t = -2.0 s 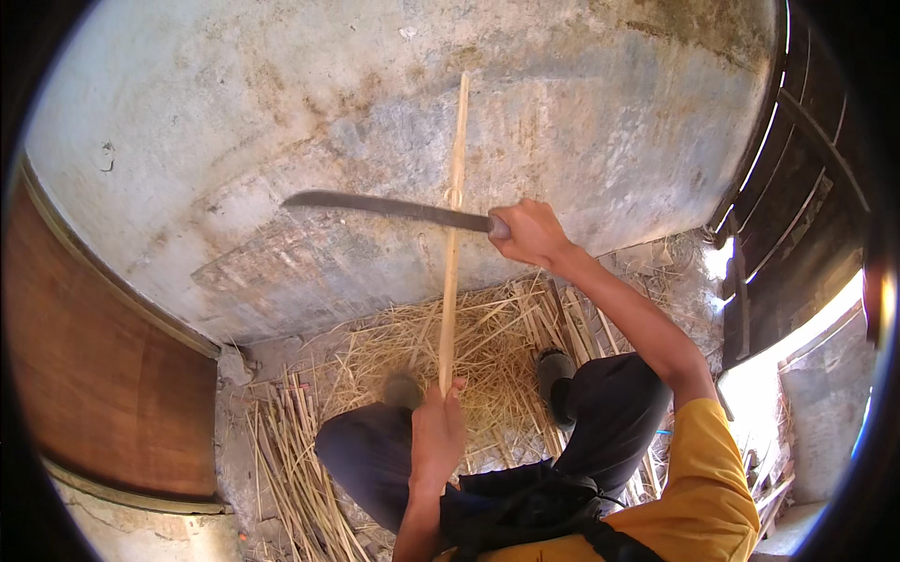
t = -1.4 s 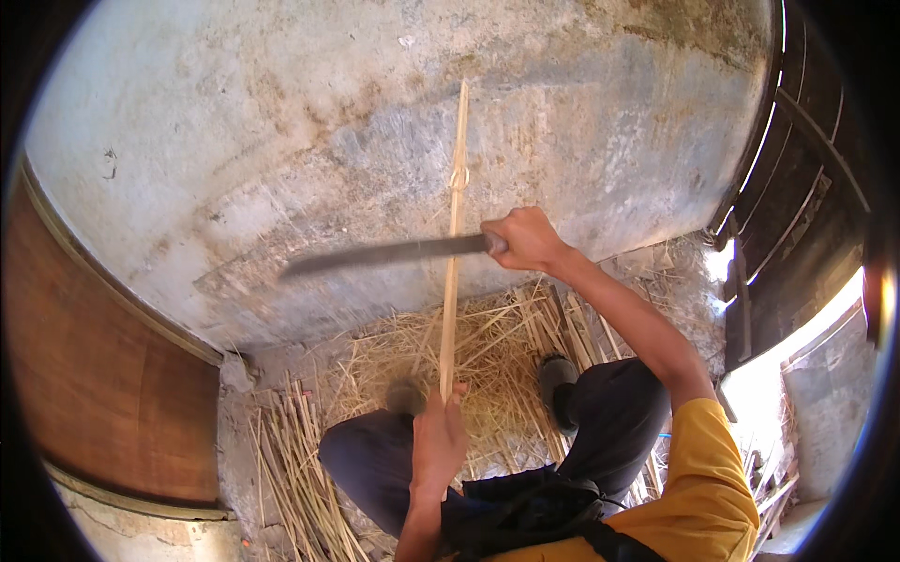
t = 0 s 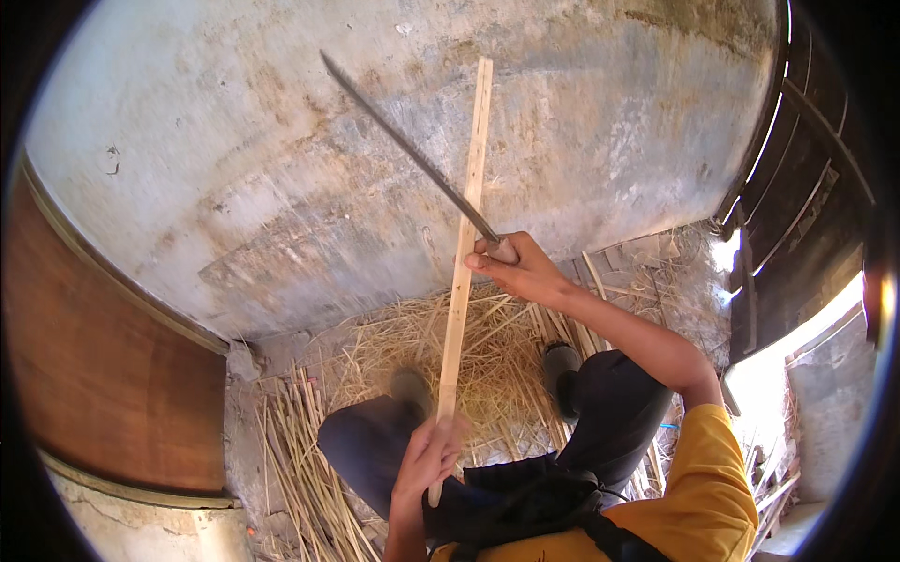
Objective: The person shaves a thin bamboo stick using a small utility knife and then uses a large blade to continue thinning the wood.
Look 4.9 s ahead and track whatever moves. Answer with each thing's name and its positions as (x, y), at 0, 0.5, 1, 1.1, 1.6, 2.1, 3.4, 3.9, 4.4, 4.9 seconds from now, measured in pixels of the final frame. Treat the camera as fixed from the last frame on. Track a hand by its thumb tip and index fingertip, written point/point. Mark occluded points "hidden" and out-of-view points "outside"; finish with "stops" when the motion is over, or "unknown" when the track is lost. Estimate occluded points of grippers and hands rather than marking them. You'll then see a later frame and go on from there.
long bamboo strip: (461, 281) (444, 264) (434, 257) (435, 258) (436, 259) (443, 292) (445, 285) (428, 265) stops
machete with wooden handle: (425, 166) (411, 193) (391, 377) (386, 362) (389, 376) (410, 252) (393, 425) (387, 406) (376, 371) (377, 373)
left hand: (445, 419)/(465, 422) (456, 413)/(462, 411) (456, 382)/(448, 373) (457, 378)/(450, 371) (454, 383)/(452, 374) (459, 419)/(473, 401) (466, 435)/(476, 450) (459, 424)/(467, 445) (460, 421)/(467, 445) (463, 421)/(470, 436)
right hand: (468, 265)/(473, 272) (485, 275)/(496, 275) (490, 353)/(480, 338) (489, 346)/(482, 333) (490, 357)/(485, 343) (509, 287)/(511, 280) (502, 386)/(487, 369) (499, 372)/(483, 354) (483, 357)/(481, 342) (485, 356)/(485, 346)

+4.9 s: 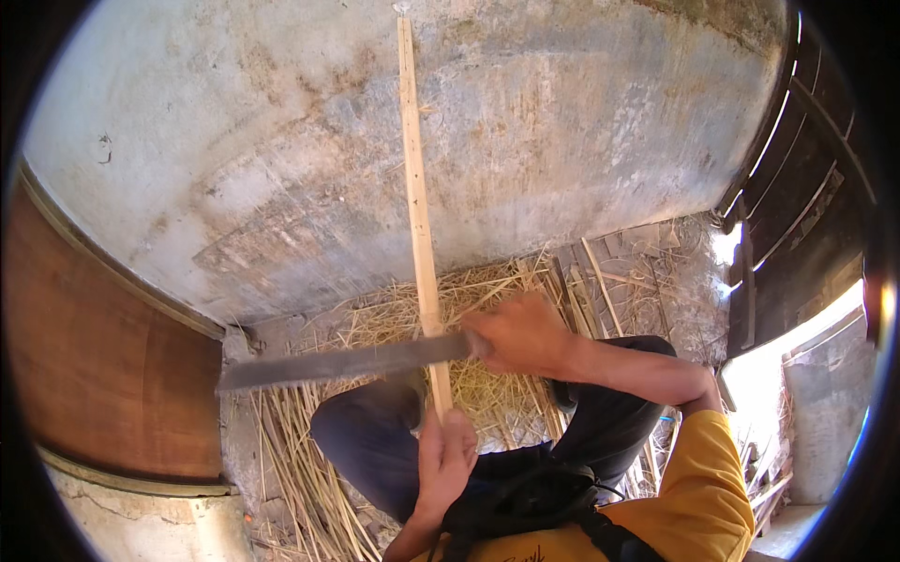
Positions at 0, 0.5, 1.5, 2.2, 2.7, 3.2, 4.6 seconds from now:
machete with wooden handle: (368, 361) (369, 380) (363, 349) (373, 384) (366, 304) (362, 244) (352, 270)
left hand: (456, 411)/(462, 427) (459, 410)/(466, 414) (455, 411)/(456, 415) (455, 409)/(459, 415) (456, 409)/(456, 411) (454, 409)/(452, 410) (444, 403)/(435, 401)
right hand: (480, 344)/(479, 334) (478, 347)/(469, 331) (476, 337)/(471, 323) (483, 340)/(465, 321) (484, 292)/(481, 282) (479, 254)/(474, 247) (466, 227)/(457, 228)

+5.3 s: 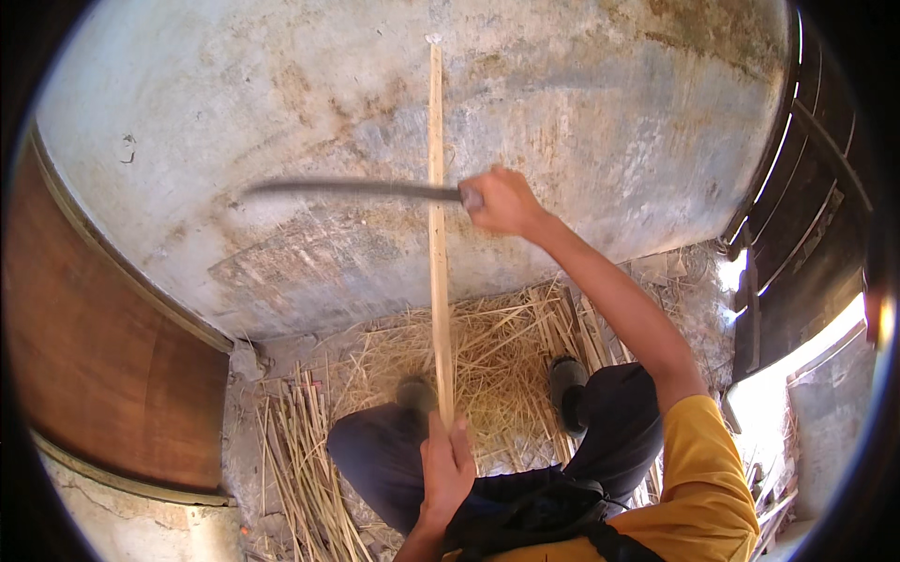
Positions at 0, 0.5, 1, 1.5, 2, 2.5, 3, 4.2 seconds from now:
machete with wooden handle: (377, 188) (375, 217) (376, 190) (377, 195) (369, 247) (378, 389) (383, 387) (376, 308)
left hand: (460, 423)/(455, 423) (458, 424)/(459, 426) (456, 425)/(455, 425) (458, 425)/(452, 425) (447, 422)/(458, 438) stops
right hand: (474, 210)/(466, 211) (479, 210)/(469, 209) (475, 191)/(471, 194) (479, 182)/(476, 186) (480, 251)/(478, 250) (493, 359)/(479, 342) (492, 355)/(484, 343) (489, 328)/(486, 317)

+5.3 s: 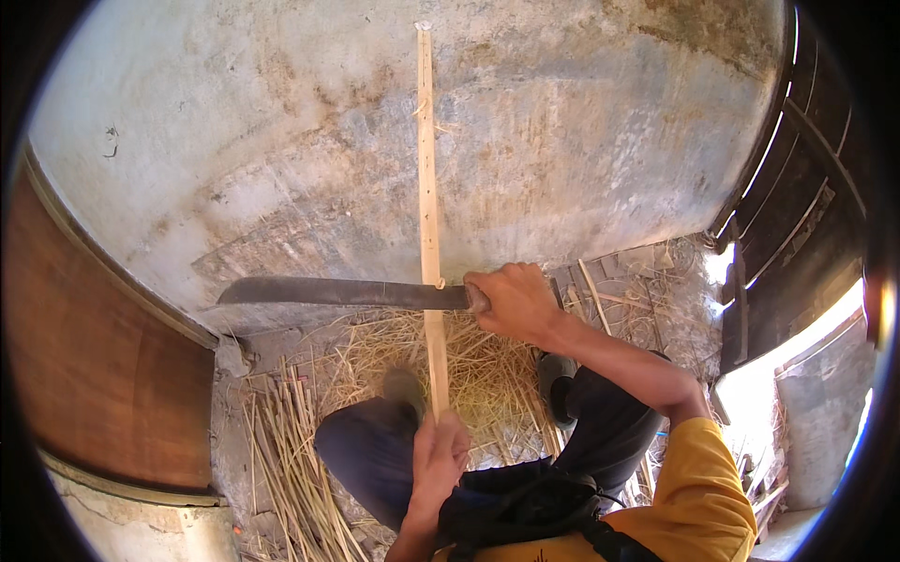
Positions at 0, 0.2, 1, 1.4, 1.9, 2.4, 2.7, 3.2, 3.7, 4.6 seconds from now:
machete with wooden handle: (366, 292) (370, 360) (370, 193) (360, 334) (360, 265) (363, 209) (363, 195) (365, 150) (373, 105) (394, 137)
left hand: (448, 411)/(458, 433) (452, 415)/(457, 439) (451, 413)/(454, 438) (447, 416)/(452, 442) (448, 415)/(453, 438) (446, 416)/(454, 441) (442, 415)/(448, 443) (439, 416)/(445, 441) (434, 416)/(444, 440) (413, 435)/(424, 455)
right hand: (484, 310)/(480, 298) (484, 321)/(478, 310) (475, 231)/(471, 236) (484, 327)/(481, 317) (477, 281)/(476, 277) (477, 231)/(473, 236) (474, 224)/(470, 230) (469, 179)/(468, 182) (465, 151)/(459, 151) (451, 227)/(439, 216)

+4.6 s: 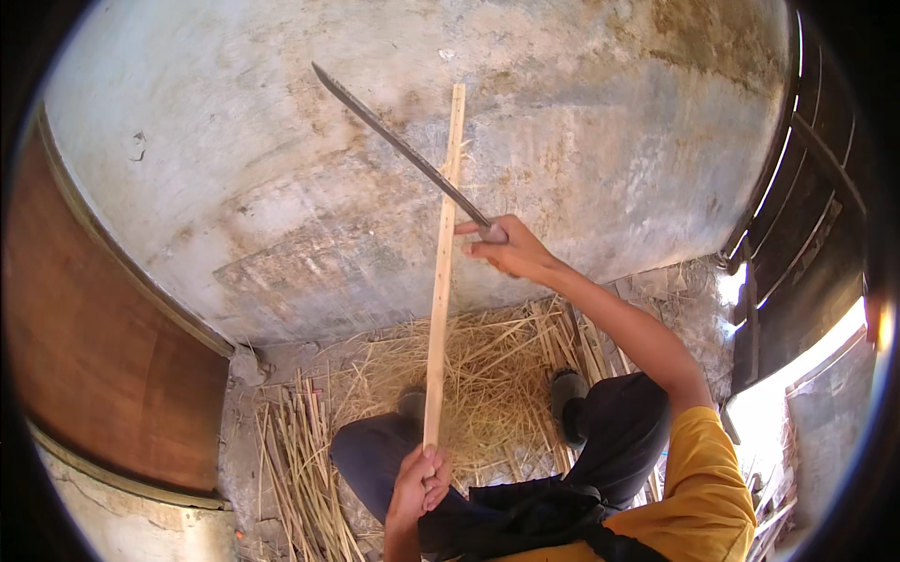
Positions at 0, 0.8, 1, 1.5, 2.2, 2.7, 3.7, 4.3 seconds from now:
long bamboo strip: (442, 285) (507, 292) (523, 286) (463, 306) (467, 300) stops
machete with wooden handle: (419, 162) (539, 194) (559, 190) (420, 323) (408, 366) (405, 335) (397, 327) (393, 330)
left hand: (428, 445)/(438, 465) (487, 426)/(465, 409) (473, 421)/(459, 426) (477, 409)/(477, 421) (494, 389)/(484, 396) (492, 389)/(481, 395) (482, 388)/(470, 392) (480, 387)/(469, 393)
right hand: (471, 248)/(460, 238) (515, 285)/(525, 298) (534, 274)/(540, 290) (522, 340)/(529, 329) (503, 348)/(504, 343) (500, 326)/(501, 325) (493, 318)/(492, 317) (491, 328)/(489, 325)

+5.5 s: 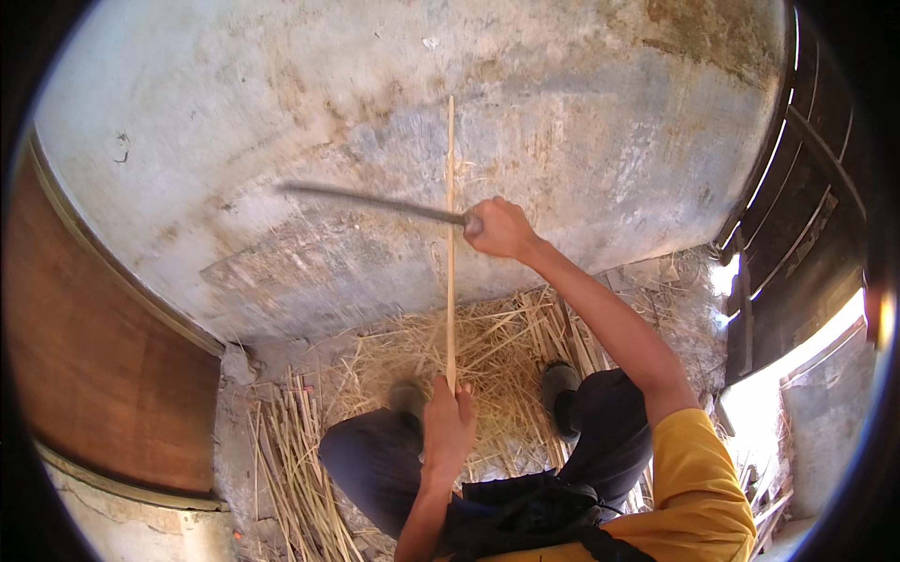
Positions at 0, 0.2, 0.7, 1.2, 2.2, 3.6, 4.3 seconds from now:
long bamboo strip: (451, 288) (451, 292) (449, 289) (448, 291) (476, 317) (512, 302) (520, 297)
machete with wooden handle: (390, 205) (391, 205) (395, 168) (410, 136) (415, 297) (528, 146) (515, 157)
left hand: (467, 388)/(455, 394) (464, 388)/(451, 392) (461, 388)/(450, 392) (461, 389)/(447, 392) (460, 443)/(453, 450) (448, 471)/(430, 480) (465, 435)/(461, 445)
right hand: (471, 243)/(469, 244) (475, 232)/(471, 231) (476, 198)/(474, 196) (476, 185)/(474, 183) (511, 302)/(512, 297) (539, 258)/(537, 265) (542, 268)/(555, 274)

